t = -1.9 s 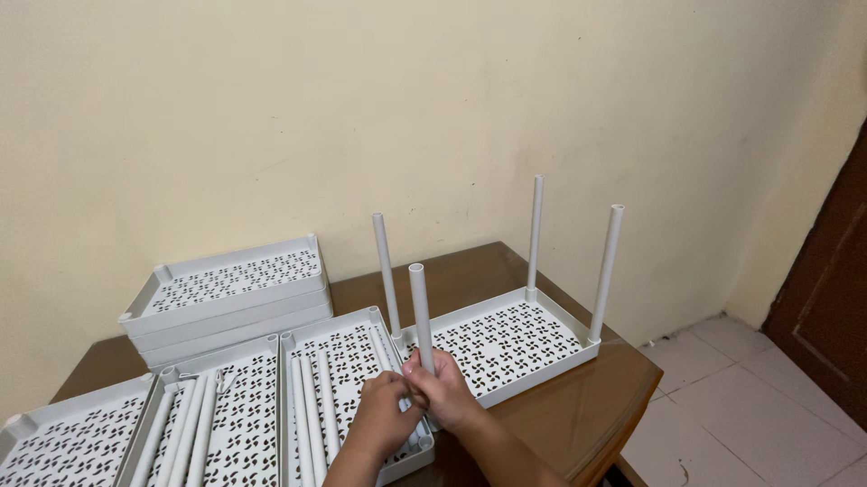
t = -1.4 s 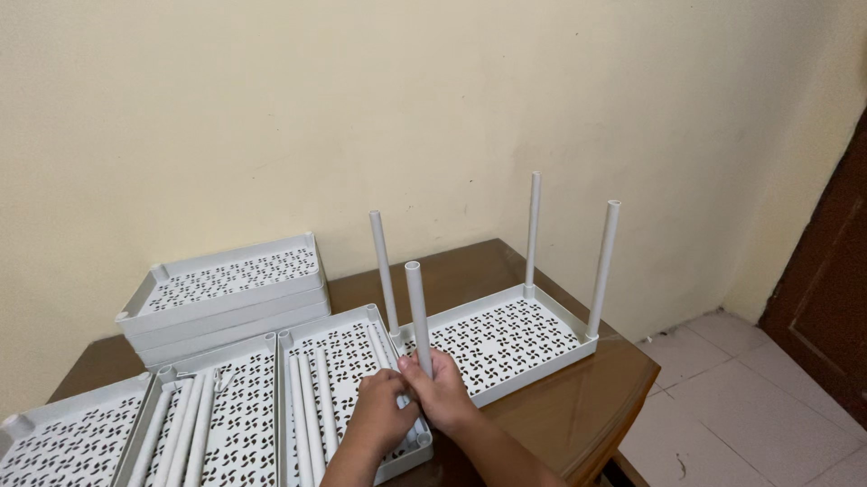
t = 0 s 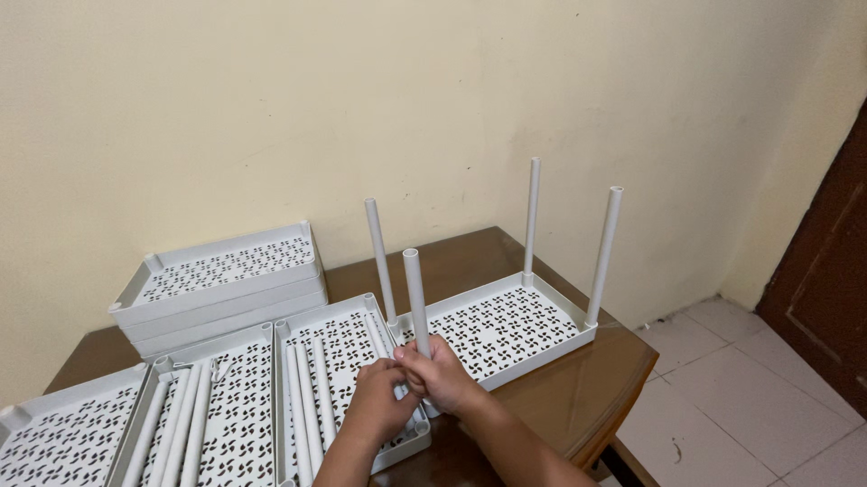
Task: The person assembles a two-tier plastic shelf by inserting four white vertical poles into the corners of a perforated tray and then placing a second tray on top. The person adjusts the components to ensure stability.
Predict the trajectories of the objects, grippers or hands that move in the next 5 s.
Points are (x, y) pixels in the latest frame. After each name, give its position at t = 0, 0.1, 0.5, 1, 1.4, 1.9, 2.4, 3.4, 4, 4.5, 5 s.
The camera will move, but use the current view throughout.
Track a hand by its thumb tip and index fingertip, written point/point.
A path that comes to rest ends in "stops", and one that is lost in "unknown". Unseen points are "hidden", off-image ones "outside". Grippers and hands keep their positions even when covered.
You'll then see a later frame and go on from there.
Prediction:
left hand: (419, 395)/(416, 377) (421, 394)/(416, 378) (422, 390)/(415, 382) (418, 384)/(408, 352) (403, 385)/(388, 374) (397, 391)/(386, 367) (392, 387)/(381, 379) (381, 389)/(368, 366) (394, 381)/(382, 360) (403, 391)/(400, 370) (396, 397)/(394, 376)
right hand: (399, 349)/(411, 373) (398, 351)/(409, 373) (400, 355)/(416, 366) (399, 355)/(414, 368) (405, 344)/(415, 356) (407, 347)/(424, 343) (393, 393)/(395, 394) (379, 396)/(381, 387) (383, 413)/(371, 384) (401, 399)/(391, 390) (398, 402)/(383, 384)

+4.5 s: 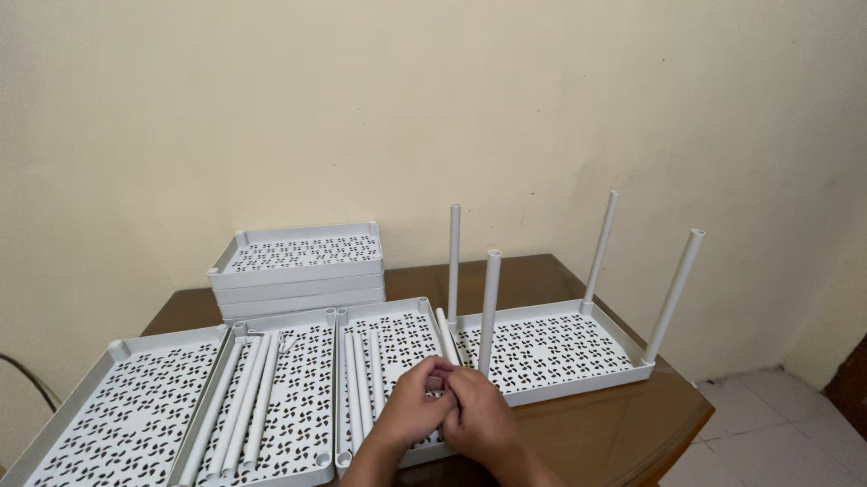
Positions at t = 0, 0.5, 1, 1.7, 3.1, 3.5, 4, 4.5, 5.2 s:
white plastic pole: (377, 380) (377, 380) (377, 380) (377, 380) (387, 367) (420, 372) (421, 365) (442, 340) (451, 350)
left hand: (456, 393)/(454, 373) (450, 397)/(449, 377) (446, 404)/(442, 396) (444, 407)/(434, 409) (401, 397)/(394, 380) (421, 387)/(412, 369) (421, 381)/(418, 353) (444, 400)/(453, 360) (453, 410)/(466, 381)
right hand: (455, 399)/(448, 389) (452, 401)/(440, 382) (448, 406)/(441, 392) (446, 408)/(442, 397) (430, 414)/(436, 417) (429, 414)/(430, 407) (426, 422)/(424, 387) (451, 396)/(447, 367) (455, 399)/(450, 384)

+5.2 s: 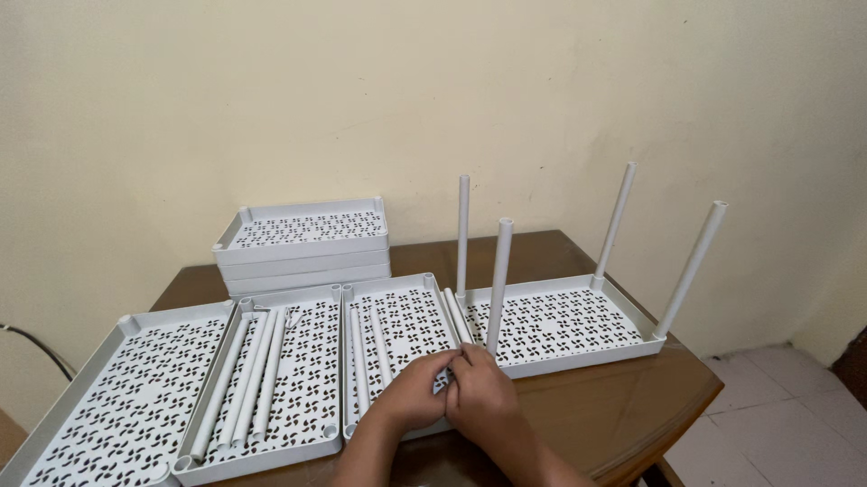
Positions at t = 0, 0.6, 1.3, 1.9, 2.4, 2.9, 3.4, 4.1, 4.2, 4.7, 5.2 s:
white plastic pole: (382, 350) (382, 350) (375, 346) (400, 356) (409, 344) (431, 329) (452, 317) (466, 319) (460, 319) (467, 322) (460, 324)
left hand: (458, 388)/(470, 360) (440, 372)/(437, 354) (408, 381)/(396, 361) (410, 365)/(409, 350) (417, 354)/(410, 328) (430, 353)/(425, 340) (446, 374)/(444, 337) (445, 369)/(457, 346) (448, 373)/(458, 349) (450, 378)/(456, 360) (458, 379)/(467, 370)
right hand: (460, 377)/(455, 363) (445, 377)/(453, 365) (441, 379)/(452, 372) (435, 391)/(440, 381) (423, 409)/(428, 380) (438, 399)/(437, 365) (444, 384)/(445, 357) (458, 377)/(454, 360) (459, 375)/(456, 358) (455, 379)/(459, 367) (453, 378)/(458, 372)

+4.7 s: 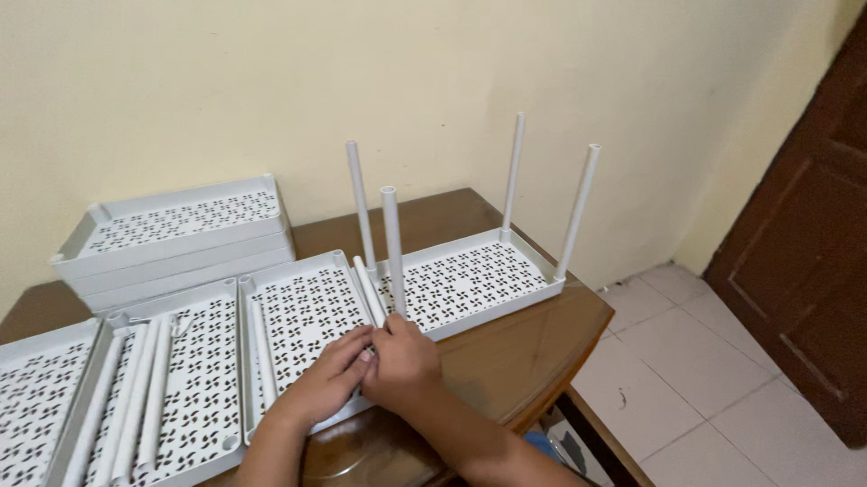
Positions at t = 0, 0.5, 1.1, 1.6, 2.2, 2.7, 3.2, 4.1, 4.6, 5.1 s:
white plastic pole: (264, 356) (264, 356) (264, 356) (260, 343) (284, 338) (319, 325) (331, 318) (354, 302) (362, 303) (367, 309)
left hand: (368, 355)/(374, 336) (374, 356)/(385, 345) (373, 359)/(381, 354) (297, 359)/(282, 358) (316, 368)/(306, 351) (329, 336)/(322, 318) (340, 345)/(335, 315) (381, 371)/(364, 306) (380, 400)/(376, 394) (373, 386)/(364, 385)
right hand: (371, 357)/(374, 344) (369, 356)/(374, 349) (371, 357)/(377, 352) (362, 357)/(368, 353) (338, 403)/(342, 395) (338, 397)/(334, 356) (352, 381)/(344, 345) (376, 342)/(370, 323) (379, 342)/(376, 313) (386, 333)/(388, 315)

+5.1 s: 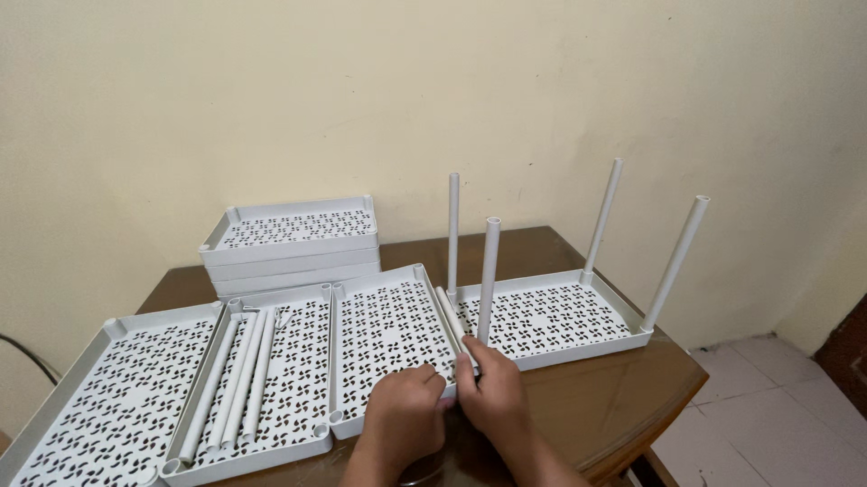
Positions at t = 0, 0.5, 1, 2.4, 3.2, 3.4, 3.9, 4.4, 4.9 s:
white perforated tray: (392, 344) (393, 338) (395, 330) (420, 195) (507, 195) (503, 198) (472, 196) (497, 178) (535, 201)
white perforated tray with corner poles: (545, 319) (545, 319) (545, 319) (545, 319) (545, 319) (538, 325) (500, 332) (484, 345) (475, 337)
white plastic pole: (488, 285) (488, 285) (488, 285) (488, 285) (488, 285) (499, 296) (432, 301) (388, 305) (382, 294)
white plastic pole: (455, 326) hidden hidden (469, 345) (399, 324) stops
white plastic pole: hidden hidden hidden (459, 338) (389, 335) stops
white plastic pole: hidden hidden hidden (440, 336) (363, 326) stops
white plastic pole: (450, 329) hidden hidden (356, 348) stops
left hand: (446, 403)/(438, 400) (448, 394)/(434, 396) (451, 391)/(445, 392) (481, 382)/(459, 336) (474, 370)/(455, 329) (500, 361)/(482, 325) (435, 350)/(432, 340) (410, 332)/(401, 345) (401, 318)/(377, 290)
right hand: (462, 355)/(465, 338) (464, 354)/(458, 354) (463, 353)/(460, 344) (553, 225)/(524, 204) (606, 233)/(579, 216) (602, 233)/(572, 220) (573, 235)/(550, 216) (629, 195)/(592, 182) (665, 157)/(625, 176)

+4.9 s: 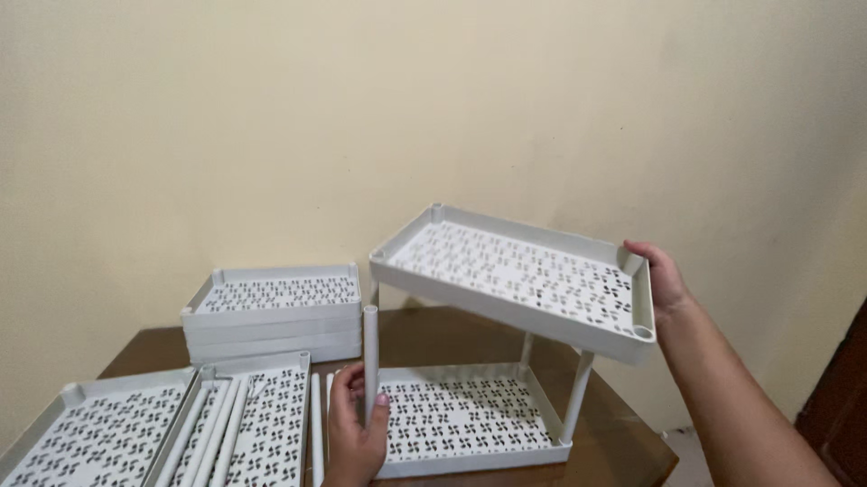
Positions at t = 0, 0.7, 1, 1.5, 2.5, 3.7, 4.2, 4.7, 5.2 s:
white perforated tray: (515, 277) (498, 278) (496, 277) (491, 277) (481, 274) (479, 271) (489, 273) (498, 269) (509, 272)
white perforated tray with corner poles: (458, 415) (511, 408) stops
white plastic pole: (371, 376) (403, 381) (403, 381) (403, 381) (403, 381) (403, 381) (403, 381) (487, 348) (511, 348)
left hand: (384, 392)/(362, 362) (356, 266)/(384, 257) (370, 272)/(387, 267) (360, 275)/(378, 265) (362, 273)/(376, 261) (392, 295)/(388, 276) (408, 301)/(400, 280) (448, 313)/(431, 286) (456, 337)/(444, 289)
right hand: (628, 242)/(596, 257) (587, 236)/(559, 253) (601, 243)/(566, 259) (635, 282)/(582, 292) (624, 268)/(593, 299) (618, 254)/(583, 279) (534, 356)/(534, 336) (450, 340)/(512, 305) (468, 320)/(496, 290)

